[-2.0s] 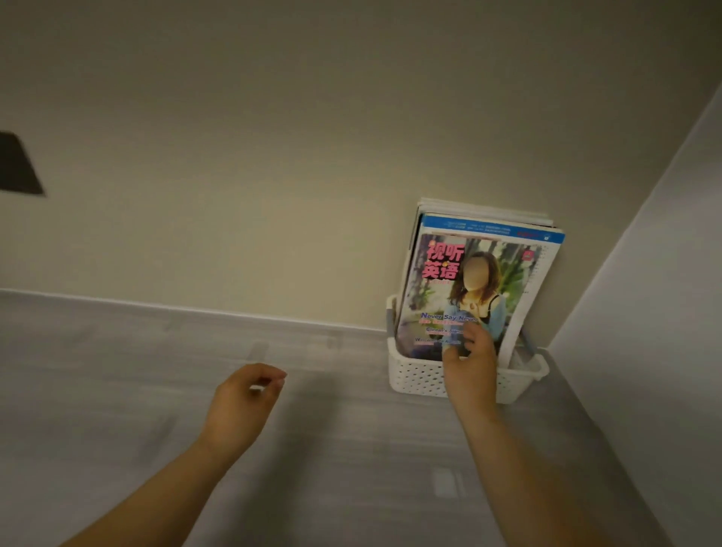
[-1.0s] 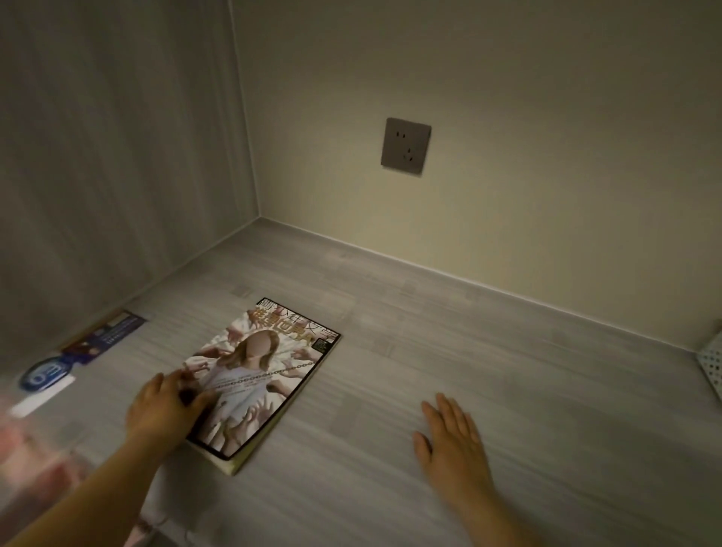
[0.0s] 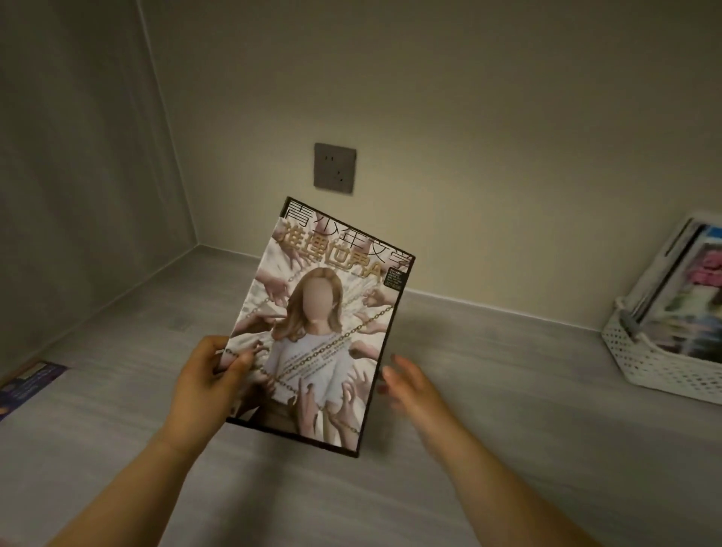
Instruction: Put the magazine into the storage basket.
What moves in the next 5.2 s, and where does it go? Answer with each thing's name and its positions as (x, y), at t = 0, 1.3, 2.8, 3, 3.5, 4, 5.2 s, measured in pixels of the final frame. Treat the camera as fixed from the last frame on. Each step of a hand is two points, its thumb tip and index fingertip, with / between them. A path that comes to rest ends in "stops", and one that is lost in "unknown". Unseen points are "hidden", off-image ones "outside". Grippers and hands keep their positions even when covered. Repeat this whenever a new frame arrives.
black-bordered magazine with girl and reaching hands: (319, 329) outside (700, 317) (689, 317) (687, 320) (675, 331) (158, 363)
white perforated storage basket: (668, 359) (668, 359) (668, 359) (676, 380) (675, 382) (670, 405) (199, 441)
stack of magazines with blue-striped cover: (684, 288) (684, 288) (684, 288) (684, 288) (671, 299) (653, 309) (158, 330)
left hand: (251, 348)/(250, 348) (665, 293)/(654, 293) (675, 305)/(657, 282) (638, 321)/(585, 311) (654, 332)/(646, 329) (638, 340)/(622, 338) (89, 408)/(61, 407)
right hand: (379, 369)/(378, 355) outside outside outside outside outside/(720, 355) (214, 361)/(223, 348)

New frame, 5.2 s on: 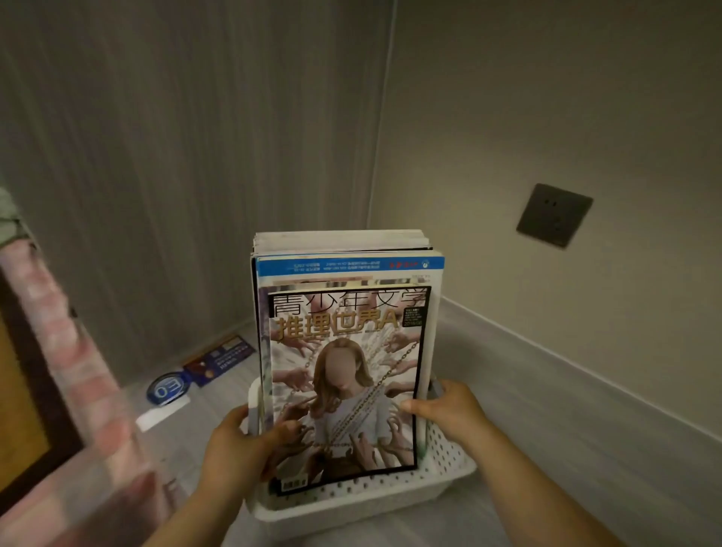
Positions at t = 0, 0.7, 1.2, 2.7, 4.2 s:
black-bordered magazine with girl and reaching hands: (349, 390) (240, 338) (235, 339) (200, 318) (200, 314)
white perforated storage basket: (361, 485) (261, 419) (257, 417) (223, 388) (220, 382)
stack of magazines with blue-striped cover: (346, 350) (230, 306) (224, 306) (185, 290) (186, 285)
left hand: (292, 420)/(268, 405) (195, 376)/(174, 372) (170, 392)/(175, 372) (154, 372)/(137, 342) (181, 358)/(137, 307)
right hand: (397, 407)/(404, 393) (297, 337)/(317, 318) (322, 342)/(325, 338) (282, 311)/(283, 305) (262, 304)/(285, 269)

